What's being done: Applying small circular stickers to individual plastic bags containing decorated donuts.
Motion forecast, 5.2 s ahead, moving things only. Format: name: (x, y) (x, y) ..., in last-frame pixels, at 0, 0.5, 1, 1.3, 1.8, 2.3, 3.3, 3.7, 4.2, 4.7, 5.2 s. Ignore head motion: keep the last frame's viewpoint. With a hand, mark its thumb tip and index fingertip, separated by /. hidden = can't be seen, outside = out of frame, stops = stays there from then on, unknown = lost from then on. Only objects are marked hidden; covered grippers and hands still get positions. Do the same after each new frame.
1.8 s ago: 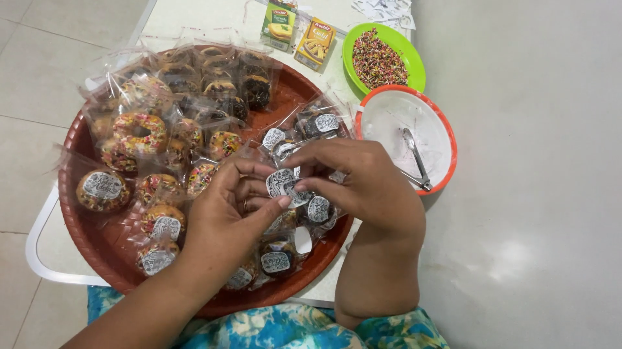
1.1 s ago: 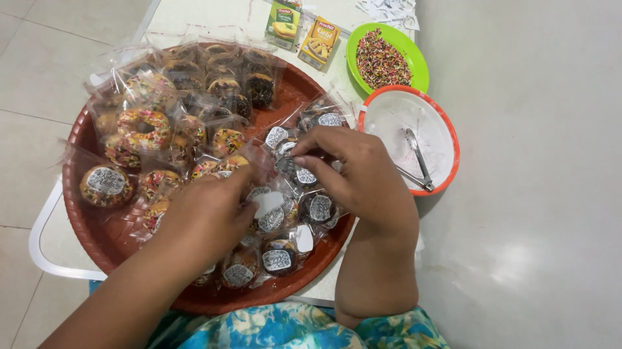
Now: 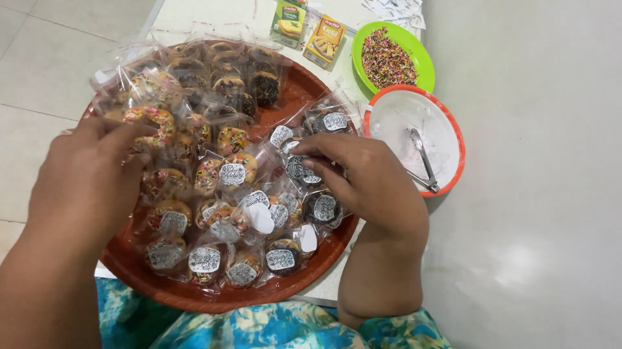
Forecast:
small bagged sprinkle donut: (165, 184) (173, 176) hidden hidden hidden hidden (215, 184) (148, 183) (125, 192) (132, 196) (132, 196)
round black-and-white sticker: (297, 166) (298, 159) (294, 145) (258, 156) (258, 174) (244, 179) (215, 191) (154, 186) (128, 195) (138, 194) (138, 194)
round black-and-white sticker: (260, 218) (260, 218) (260, 218) (260, 218) (260, 218) (260, 218) (260, 218) (260, 218) (260, 218) (260, 217) (270, 201)
left hand: (137, 156)/(147, 126) (153, 158)/(167, 159) (195, 181)/(202, 190) (211, 198)/(229, 188) (206, 210)/(239, 182) (217, 189)/(241, 170) (184, 169)/(196, 158) (110, 165)/(117, 162) (95, 169)/(104, 167) (114, 189)/(105, 165) (123, 161)/(106, 139)
right hand: (309, 163)/(296, 152) (309, 157)/(300, 147) (309, 141)/(304, 135) (271, 154)/(268, 148) (272, 169)/(260, 164) (256, 175)/(249, 166) (286, 157)/(254, 144) (271, 183)/(258, 179) (269, 216)/(265, 192) (274, 212)/(265, 200) (279, 194)/(266, 186)

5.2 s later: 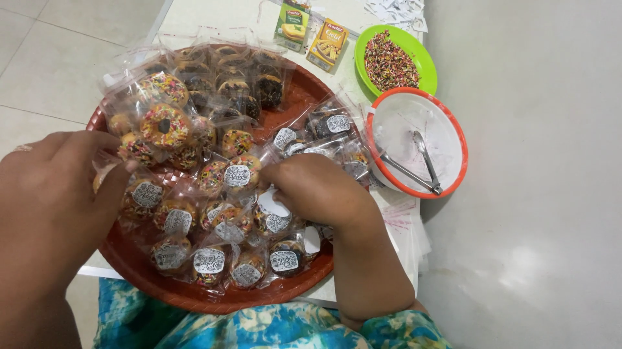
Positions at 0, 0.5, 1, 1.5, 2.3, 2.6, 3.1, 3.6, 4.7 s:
bagged ring donut with rainbow sprinkles: (164, 126) (164, 126) (167, 128) (165, 121) (210, 141) (227, 158) (251, 183) (258, 190) (262, 190)
round black-and-white sticker: (274, 203) (284, 198) (284, 197) (285, 199) (296, 182) (316, 150) (324, 128) (297, 176) (279, 184)
left hand: (130, 163)/(113, 142) (146, 129)/(91, 102) (152, 127)/(119, 140) (140, 112)/(128, 119) (211, 155)/(189, 120) (227, 177)/(215, 142) (251, 204)/(248, 166) (262, 208)/(262, 167) (263, 207)/(262, 167)
right hand: (283, 196)/(270, 188) (292, 189)/(274, 181) (290, 188)/(289, 186) (292, 188)/(287, 188) (300, 185)/(294, 184) (326, 144)/(322, 138) (342, 138)/(337, 121) (308, 170)/(308, 159) (293, 173)/(305, 160)

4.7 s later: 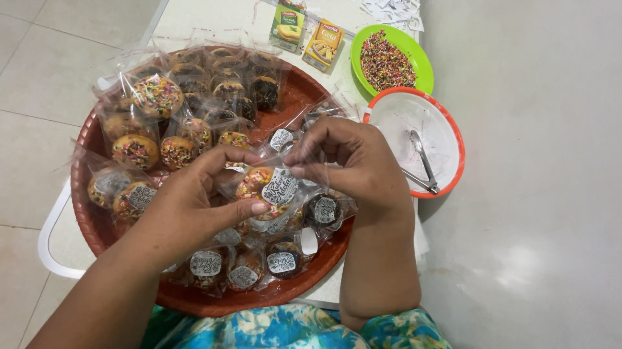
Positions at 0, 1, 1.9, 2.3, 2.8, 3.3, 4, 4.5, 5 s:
bagged ring donut with rainbow sprinkles: (262, 192) (262, 187) (259, 185) (260, 184) (260, 182) (258, 177) (261, 176) (258, 173) (257, 175)
round black-and-white sticker: (280, 186) (273, 181) (271, 180) (276, 177) (278, 176) (278, 174) (267, 170) (263, 166) (266, 173)
left hand: (264, 209)/(262, 168) (259, 207)/(256, 163) (261, 205)/(257, 165) (260, 204)/(258, 162) (260, 199)/(255, 161) (260, 194)/(251, 157) stops
right hand: (293, 175)/(304, 161) (283, 167)/(295, 155) (280, 172)/(282, 153) (285, 162)/(283, 151) (286, 160)/(285, 152) (282, 162)/(285, 155) (291, 155)/(281, 150) (325, 144)/(286, 143) (283, 169)/(278, 156)

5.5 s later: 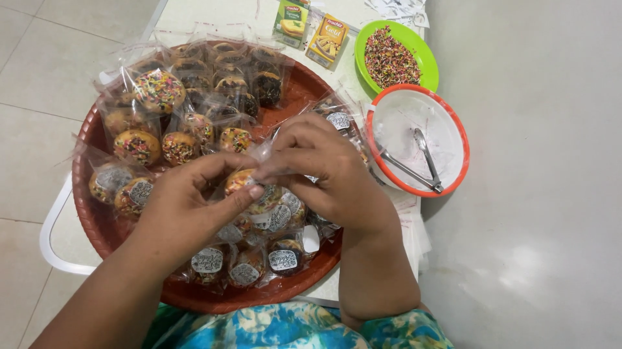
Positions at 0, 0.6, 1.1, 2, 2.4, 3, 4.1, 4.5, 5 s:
bagged ring donut with rainbow sprinkles: (252, 189) (129, 156) (131, 206) (121, 217) stops
bagged donut with pink, yellow and chocolate sprinkles: hidden (212, 175) (212, 175) (212, 175) (212, 175) hidden (203, 147) (238, 154) (298, 167)
round black-and-white sticker: (263, 195) (133, 156) (128, 209) (115, 221) stops
round black-and-white sticker: hidden (257, 209) (257, 209) (265, 205) (286, 188) (297, 180) (304, 138) (278, 141) (305, 137)
left hand: (259, 194)/(260, 165) (128, 163)/(100, 148) (121, 221)/(96, 187) (109, 169)/(86, 143) (185, 184)/(201, 144) (196, 158)/(219, 143) (175, 151)/(196, 129) (266, 191)/(280, 167) (269, 174)/(225, 108)
right hand: (266, 176)/(257, 168) (291, 147)/(287, 129) (278, 189)/(272, 184) (278, 192)/(279, 192) (298, 182)/(271, 172) (309, 174)/(292, 168) (318, 144)/(309, 137) (283, 190)/(275, 152) (301, 163)/(308, 158)

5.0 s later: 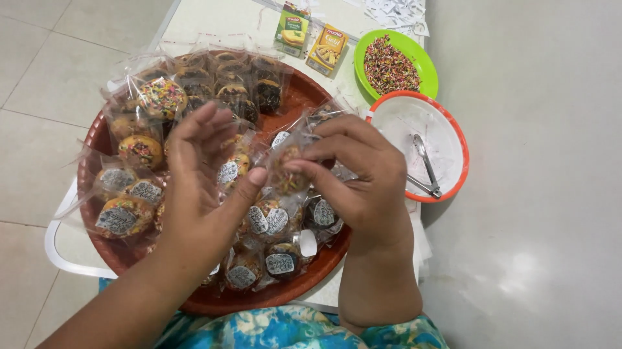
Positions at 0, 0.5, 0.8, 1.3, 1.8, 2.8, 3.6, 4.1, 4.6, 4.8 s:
bagged donut with pink, yellow and chocolate sprinkles: (290, 168) (275, 165) (270, 165) (270, 171) (266, 169) (260, 158) (275, 176) (254, 211) (153, 155) (184, 163)
round black-and-white sticker: (293, 137) (323, 130) (328, 135) (308, 161) (302, 159) (266, 145) (260, 173) (248, 214) (154, 157) (186, 173)
left hand: (261, 174)/(220, 111) (257, 170)/(264, 145) (262, 180)/(257, 147) (272, 188)/(262, 152) (270, 187)/(255, 150) (255, 173)/(246, 140) (271, 196)/(260, 157) (253, 199)/(254, 184) (133, 137)/(140, 137) (172, 162)/(177, 164)
right hand: (292, 163)/(299, 159) (342, 154)/(329, 138) (344, 149)/(344, 130) (323, 165)/(327, 143) (316, 147)/(313, 133) (342, 131)/(317, 101) (297, 161)/(310, 111) (272, 179)/(269, 150) (316, 136)/(326, 105) (310, 138)/(315, 109)

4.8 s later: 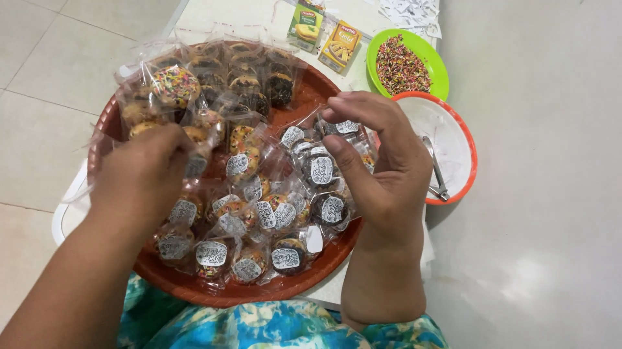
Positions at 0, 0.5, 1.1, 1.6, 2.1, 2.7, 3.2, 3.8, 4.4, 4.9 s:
bagged donut with pink, yellow and chocolate sprinkles: (192, 155) (205, 180) (211, 176) (211, 176) (211, 176) (211, 176) (211, 176) (211, 176) (211, 176) hidden
round bagged donut with mixed sprinkles: (192, 143) (192, 143) (192, 143) (192, 143) (198, 143) (211, 132) (244, 140) (303, 155) (301, 157) (296, 160)
round black-and-white sticker: (265, 214) (265, 214) (266, 217) (290, 184) (296, 178) (301, 150) (281, 157) (328, 133) (353, 130) (339, 153)
left hand: (181, 153)/(185, 155) (189, 186)/(211, 176) (180, 175)/(198, 145) (159, 159)/(208, 103) (163, 143)/(202, 102) (192, 123)/(196, 115) (261, 185)/(278, 179) (266, 161)/(245, 110) (284, 170)/(289, 141) (283, 174)/(278, 140)
right hand: (330, 135)/(338, 105) (312, 179)/(301, 172) (278, 200)/(271, 205) (295, 182)/(276, 170) (306, 169)/(299, 170) (318, 148)/(299, 142) (288, 192)/(282, 162) (322, 147)/(328, 142) (376, 149)/(365, 133) (361, 153)/(368, 118)

